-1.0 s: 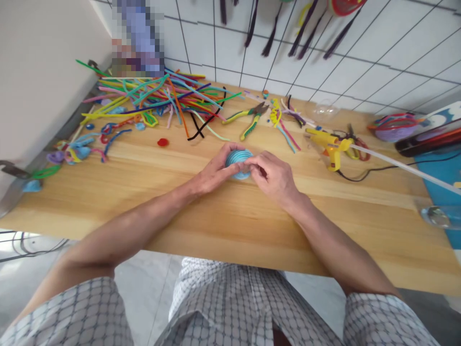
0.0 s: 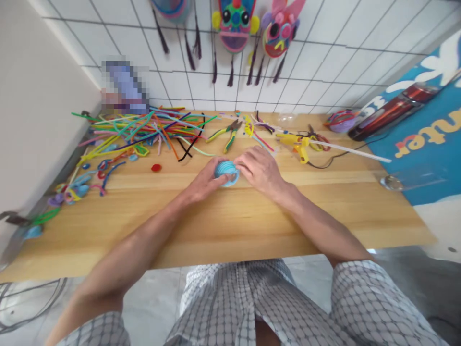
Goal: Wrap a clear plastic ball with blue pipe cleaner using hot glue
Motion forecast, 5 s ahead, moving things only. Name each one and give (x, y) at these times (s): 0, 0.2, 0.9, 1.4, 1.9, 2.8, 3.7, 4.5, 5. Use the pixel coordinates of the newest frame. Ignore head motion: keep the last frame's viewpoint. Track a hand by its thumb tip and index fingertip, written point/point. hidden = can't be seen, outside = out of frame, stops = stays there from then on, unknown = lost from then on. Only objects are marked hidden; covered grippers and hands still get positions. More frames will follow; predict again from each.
ball wrapped in blue pipe cleaner: (227, 173) (226, 163) (232, 170) (228, 168) (230, 169) (231, 167) stops
yellow hot glue gun: (299, 144) (299, 144) (299, 142) (269, 154) (267, 157) (267, 158) (273, 159) stops
left hand: (232, 176)/(229, 163) (222, 160)/(222, 153) (234, 176)/(230, 159) (230, 170)/(231, 158) (231, 169)/(236, 160) (232, 170)/(238, 161) stops
right hand: (234, 166)/(235, 168) (253, 167)/(252, 169) (297, 151)/(300, 148) (260, 163)/(267, 167) (260, 166)/(268, 173) (262, 168)/(267, 174) (266, 170)/(267, 173) stops

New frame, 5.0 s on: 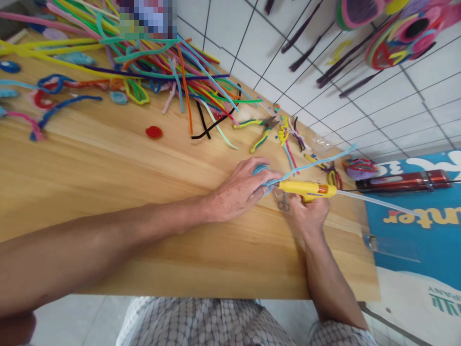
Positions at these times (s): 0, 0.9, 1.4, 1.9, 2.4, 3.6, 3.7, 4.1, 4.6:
yellow hot glue gun: (310, 190) (311, 191) (311, 191) (311, 191) (312, 194) (335, 183) stops
left hand: (264, 187)/(279, 180) (264, 187)/(278, 179) (265, 187)/(279, 179) (263, 187)/(278, 179) (262, 190)/(278, 180) (262, 191)/(271, 176) stops
right hand: (293, 194)/(293, 199) (293, 193)/(292, 195) (292, 193)/(292, 192) (294, 194)/(294, 199) (297, 195)/(300, 191) (281, 191)/(279, 180) (277, 185)/(274, 178) (276, 184)/(276, 186) (274, 185)/(274, 189)

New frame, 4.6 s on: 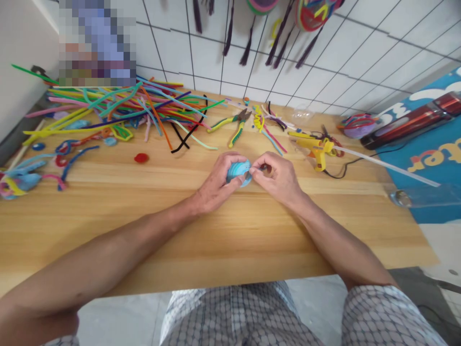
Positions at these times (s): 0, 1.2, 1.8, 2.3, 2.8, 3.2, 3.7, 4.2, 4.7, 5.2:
left hand: (243, 179)/(246, 163) (243, 174)/(243, 161) (242, 175)/(241, 161) stops
right hand: (252, 169)/(253, 173) (250, 170)/(249, 172) (250, 173)/(243, 173) (253, 172)/(243, 172) (246, 178)/(239, 170) (241, 181)/(239, 171) (245, 179)/(241, 171) (250, 175)/(245, 174) (251, 176)/(249, 180) (248, 174)/(248, 176)

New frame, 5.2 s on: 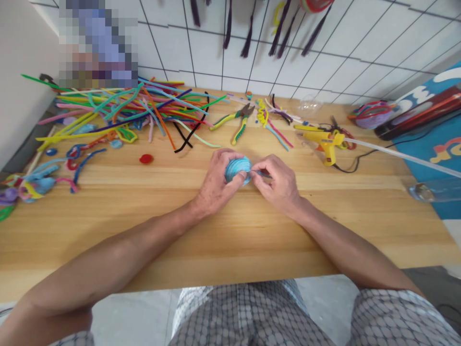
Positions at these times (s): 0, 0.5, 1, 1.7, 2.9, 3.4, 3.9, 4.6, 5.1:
left hand: (243, 173)/(242, 159) (243, 173)/(239, 159) (239, 171)/(232, 158) (238, 168)/(230, 156) (242, 169)/(238, 157) (241, 171)/(239, 155) (236, 167)/(239, 156) (239, 168)/(240, 155) (245, 175)/(242, 152)
right hand: (252, 172)/(252, 174) (253, 172)/(252, 175) (254, 171)/(252, 171) (254, 175)/(238, 172) (255, 172)/(244, 172) (255, 172)/(243, 171) (255, 172)/(244, 171) (254, 172)/(243, 171) (256, 170)/(245, 168)

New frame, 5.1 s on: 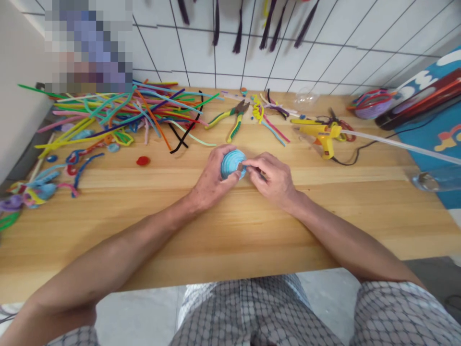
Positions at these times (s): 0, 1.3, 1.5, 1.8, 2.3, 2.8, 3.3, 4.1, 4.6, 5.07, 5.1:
left hand: (240, 172)/(237, 150) (236, 164)/(233, 149) (234, 163)/(228, 148) (238, 165)/(226, 148) (235, 162)/(226, 150) (235, 163)/(231, 150) (239, 176)/(237, 149) (236, 167)/(229, 152) (232, 165)/(225, 152) stops
right hand: (252, 167)/(241, 165) (241, 169)/(238, 165) (240, 167)/(237, 163) (239, 166)/(236, 162) (237, 168)/(234, 165) (239, 170)/(237, 165) (241, 169)/(238, 164) (243, 169)/(241, 166) (243, 171)/(237, 171) stops

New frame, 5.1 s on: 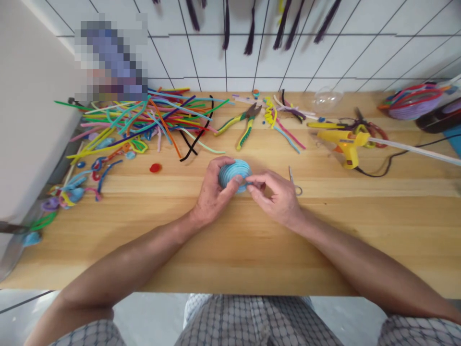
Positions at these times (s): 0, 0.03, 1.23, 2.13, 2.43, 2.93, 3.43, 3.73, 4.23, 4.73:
left hand: (238, 177)/(233, 163) (239, 177)/(233, 163) (245, 187)/(241, 164) (245, 189)/(247, 182) stops
right hand: (249, 185)/(244, 184) (249, 185)/(243, 183) (252, 182)/(250, 180) (257, 178)/(254, 179) (258, 179)/(256, 182) (259, 179)/(256, 183) (259, 180)/(255, 184) (259, 182)/(255, 186) (257, 182)/(254, 185) (253, 183)/(249, 185)

